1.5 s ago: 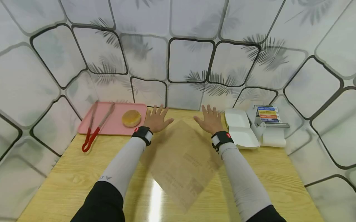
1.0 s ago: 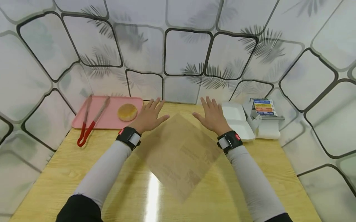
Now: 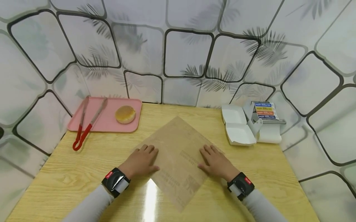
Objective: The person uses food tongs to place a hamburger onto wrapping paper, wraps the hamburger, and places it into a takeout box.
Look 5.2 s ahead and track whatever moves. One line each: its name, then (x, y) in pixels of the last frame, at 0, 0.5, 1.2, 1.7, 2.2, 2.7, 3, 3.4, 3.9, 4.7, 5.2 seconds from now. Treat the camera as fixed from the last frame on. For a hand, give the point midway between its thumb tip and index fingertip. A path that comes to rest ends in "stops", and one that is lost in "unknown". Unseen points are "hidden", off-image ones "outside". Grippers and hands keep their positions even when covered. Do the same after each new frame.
brown wrapping paper: (179, 159) (180, 158) (188, 157) (184, 155) stops
red-handled metal tongs: (87, 123) (87, 123) (87, 123) (87, 123) (87, 123) (87, 123) (88, 118) (88, 117) (89, 116) (155, 112) (200, 128)
left hand: (159, 158) (165, 152) (176, 147) (173, 143) (120, 124) (87, 133) (87, 134) (85, 132) (84, 129) (145, 125) (185, 143)
right hand: (200, 156) (201, 166) (204, 176) (201, 176) (200, 177) (200, 177) (200, 177) (200, 177) (199, 175) (179, 155) (184, 141)

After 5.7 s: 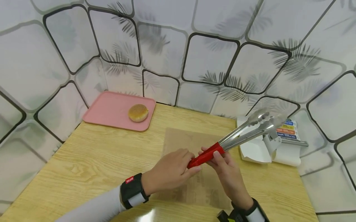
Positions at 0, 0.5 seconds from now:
red-handled metal tongs: (233, 142) (213, 113)
left hand: (195, 166) (169, 184)
right hand: (211, 149) (216, 133)

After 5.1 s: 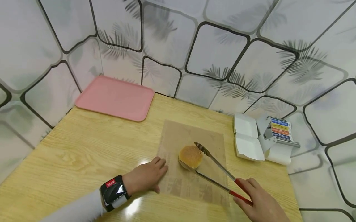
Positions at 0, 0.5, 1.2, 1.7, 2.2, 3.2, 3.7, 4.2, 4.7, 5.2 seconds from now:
red-handled metal tongs: (219, 175) (216, 152) (157, 102) (151, 100) stops
left hand: (162, 181) (162, 180) (161, 186) (162, 182) (164, 181) (172, 171) (173, 154) (175, 145) (178, 137) (191, 120)
right hand: (233, 189) (230, 162) (173, 106) (184, 103) (217, 138) (209, 154) (211, 163) stops

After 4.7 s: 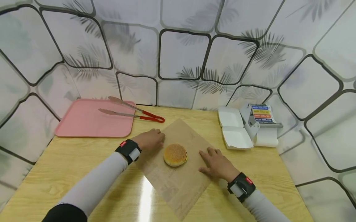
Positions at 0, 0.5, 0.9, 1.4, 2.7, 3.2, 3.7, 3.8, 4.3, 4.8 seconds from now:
brown wrapping paper: (179, 165) (179, 165) (177, 165) (177, 165) (177, 175) (178, 174) (178, 174) (178, 173) (179, 171) (179, 168)
left hand: (163, 142) (176, 123) (176, 122) (181, 123) (171, 161) (174, 163) stops
right hand: (200, 160) (199, 161) (199, 161) (200, 158) (201, 161) (196, 177) (183, 203) (183, 203) (181, 195) (186, 185)

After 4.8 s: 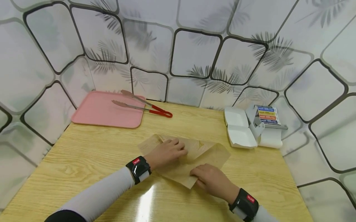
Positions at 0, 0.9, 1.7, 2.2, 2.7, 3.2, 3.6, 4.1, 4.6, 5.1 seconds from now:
brown wrapping paper: (186, 159) (186, 149) (185, 149) (185, 151) (185, 151) (182, 152) (181, 152) (187, 153) (187, 152) (183, 150)
left hand: (182, 154) (183, 146) (184, 147) (183, 147) (182, 149) (177, 152) (176, 151) (177, 152) stops
right hand: (192, 176) (189, 135) (185, 137) (188, 140) (187, 141) (186, 152) (185, 150) (206, 148) (209, 141) (193, 138)

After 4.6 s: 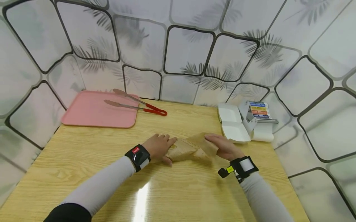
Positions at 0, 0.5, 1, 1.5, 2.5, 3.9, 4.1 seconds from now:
brown wrapping paper: (184, 150) (179, 148) (176, 150) (171, 151) (156, 153) (178, 155) hidden
left hand: (175, 152) (175, 151) (175, 154) (174, 155) (146, 147) (176, 150) unknown
right hand: (205, 138) (189, 136) (178, 145) (173, 148) (168, 151) (179, 144) unknown

